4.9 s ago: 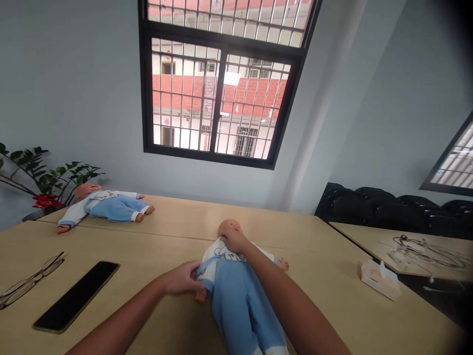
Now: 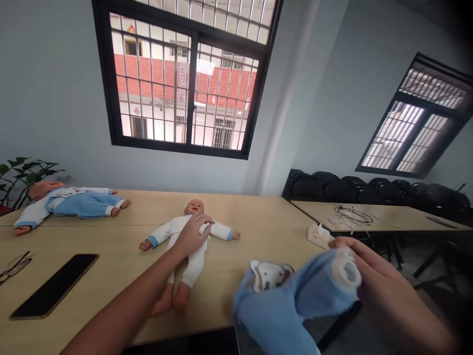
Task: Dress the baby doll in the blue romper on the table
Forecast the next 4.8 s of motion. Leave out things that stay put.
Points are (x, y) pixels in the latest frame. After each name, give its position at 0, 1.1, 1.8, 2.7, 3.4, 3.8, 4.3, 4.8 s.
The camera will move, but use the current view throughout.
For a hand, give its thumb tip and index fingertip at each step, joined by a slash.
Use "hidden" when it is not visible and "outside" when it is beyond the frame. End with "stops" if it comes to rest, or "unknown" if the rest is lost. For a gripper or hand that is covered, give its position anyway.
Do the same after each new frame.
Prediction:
blue romper: (285, 301) (205, 216) (193, 263) (197, 263) (202, 262) (200, 258) (203, 263) (209, 292)
left hand: (208, 225)/(213, 224) (173, 198)/(177, 196) (188, 233)/(190, 220) (186, 265)/(186, 255) (191, 260)/(190, 260) (186, 240)/(194, 244) (183, 254)/(192, 248) (182, 305)/(182, 297)
right hand: (334, 245)/(334, 249) (248, 192)/(244, 197) (198, 233)/(200, 225) (197, 242)/(198, 245) (195, 245)/(196, 247) (194, 252)/(192, 248) (202, 233)/(192, 247) (176, 263)/(158, 257)

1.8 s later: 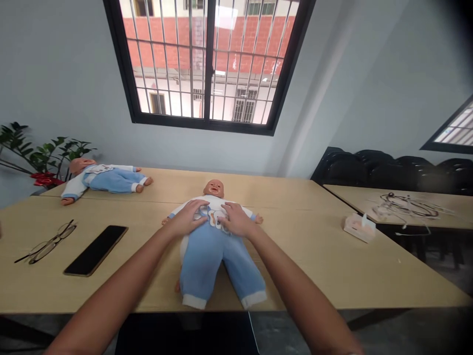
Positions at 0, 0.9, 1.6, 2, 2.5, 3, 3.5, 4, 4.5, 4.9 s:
blue romper: (214, 247) (218, 248) (224, 248) (221, 244) (224, 249) (230, 278) (219, 272) (211, 270) (198, 266) (190, 265)
left hand: (208, 217)/(210, 203) (207, 248)/(206, 238) (212, 245)/(211, 243) (206, 225)/(215, 228) (204, 238)/(213, 232) (204, 287)/(204, 279) (186, 277)/(192, 271) (181, 272)/(186, 267) (166, 245)/(158, 245) (166, 239)/(159, 238)
right hand: (219, 217)/(220, 209) (218, 226)/(219, 230) (216, 230)/(217, 232) (215, 238)/(213, 233) (223, 218)/(212, 231) (197, 245)/(180, 237) (199, 221)/(188, 218) (206, 213)/(195, 205) (199, 224)/(189, 218) (194, 224)/(193, 221)

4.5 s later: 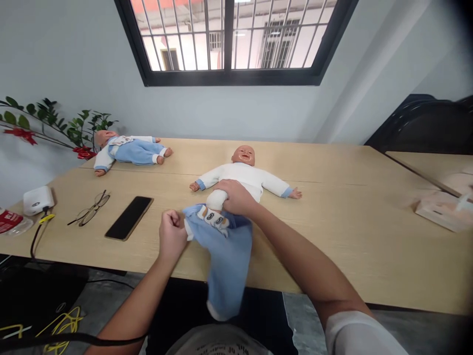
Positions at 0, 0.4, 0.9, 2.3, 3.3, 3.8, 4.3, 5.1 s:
baby doll in white shirt: (241, 184) (243, 186) (248, 189) (246, 192) (246, 192) (250, 189) (244, 197) (248, 189)
blue romper: (224, 245) (215, 243) (212, 243) (205, 240) (206, 243) (213, 229) (220, 227) (232, 222)
left hand: (190, 221)/(181, 221) (189, 216)/(182, 214) (191, 221)/(181, 212) (183, 210)/(177, 203) (197, 221)/(189, 209) (191, 217)/(183, 210) (199, 249)/(190, 240) (246, 209)/(248, 185)
right hand: (224, 201)/(212, 194) (217, 200)/(217, 197) (219, 198)/(219, 197) (211, 206)/(211, 202) (211, 212)/(211, 211) (222, 189)/(221, 197) unknown

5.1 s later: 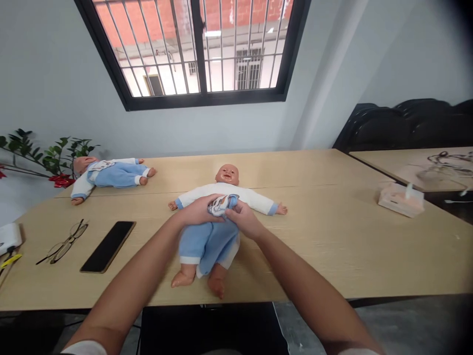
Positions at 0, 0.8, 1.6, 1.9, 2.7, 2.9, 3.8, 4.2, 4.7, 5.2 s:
blue romper: (211, 235) (215, 230) (222, 230) (227, 227) (233, 238) (237, 245) (235, 238) (235, 231) (236, 226) (235, 223)
left hand: (224, 220)/(226, 197) (216, 212)/(220, 209) (216, 223)/(225, 209) (226, 241)/(230, 217) (232, 258)/(238, 236) (232, 259)/(236, 254) (224, 226)/(225, 232) (227, 229)/(227, 220) (225, 223)/(224, 221) (228, 228)/(233, 217)
right hand: (221, 210)/(217, 204) (226, 218)/(219, 212) (230, 206)/(226, 209) (231, 203)/(229, 205) unknown

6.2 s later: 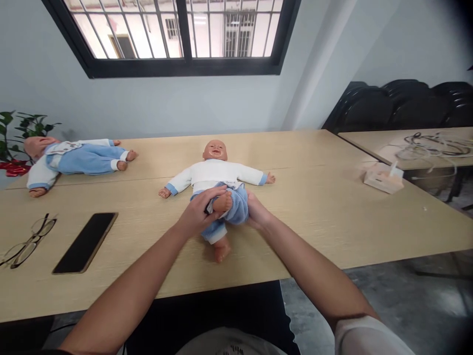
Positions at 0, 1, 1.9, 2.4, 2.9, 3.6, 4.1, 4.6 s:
baby doll in white shirt: (215, 181) (221, 183) (218, 185) (222, 181) (225, 184) (231, 193) (228, 194) (226, 194)
blue romper: (231, 207) (229, 202) (230, 210) (240, 200) (241, 200) (235, 212) (225, 212) (221, 219)
left hand: (223, 210)/(224, 191) (245, 248)/(252, 243) (206, 214)/(203, 222) (222, 204)/(223, 200) (225, 214)/(222, 212) (219, 207)/(211, 198) (202, 243)/(195, 222) (213, 279)/(212, 260)
right hand: (229, 193)/(225, 187) (247, 170)/(244, 177) (247, 228)/(245, 214) (255, 235)/(256, 224) (279, 228)/(277, 225) (223, 287)/(223, 282) (262, 236)/(259, 224) unknown

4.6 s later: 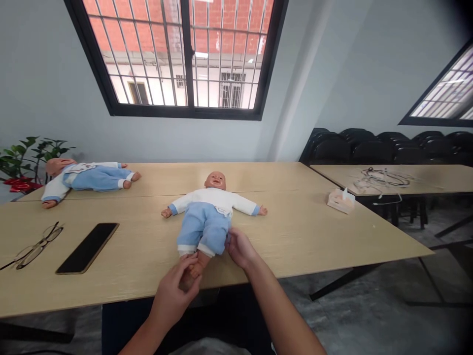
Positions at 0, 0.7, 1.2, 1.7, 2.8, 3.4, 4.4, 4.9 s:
baby doll in white shirt: (211, 205) (212, 215) (213, 213) stops
blue romper: (207, 227) (203, 235) (207, 230) (215, 228) stops
left hand: (197, 275)/(198, 260) (152, 276)/(157, 267) (221, 306)/(222, 286) (192, 219)/(194, 214) (196, 210)/(195, 209) (196, 210)/(195, 208) (194, 211)/(191, 214) (196, 214)/(195, 208)

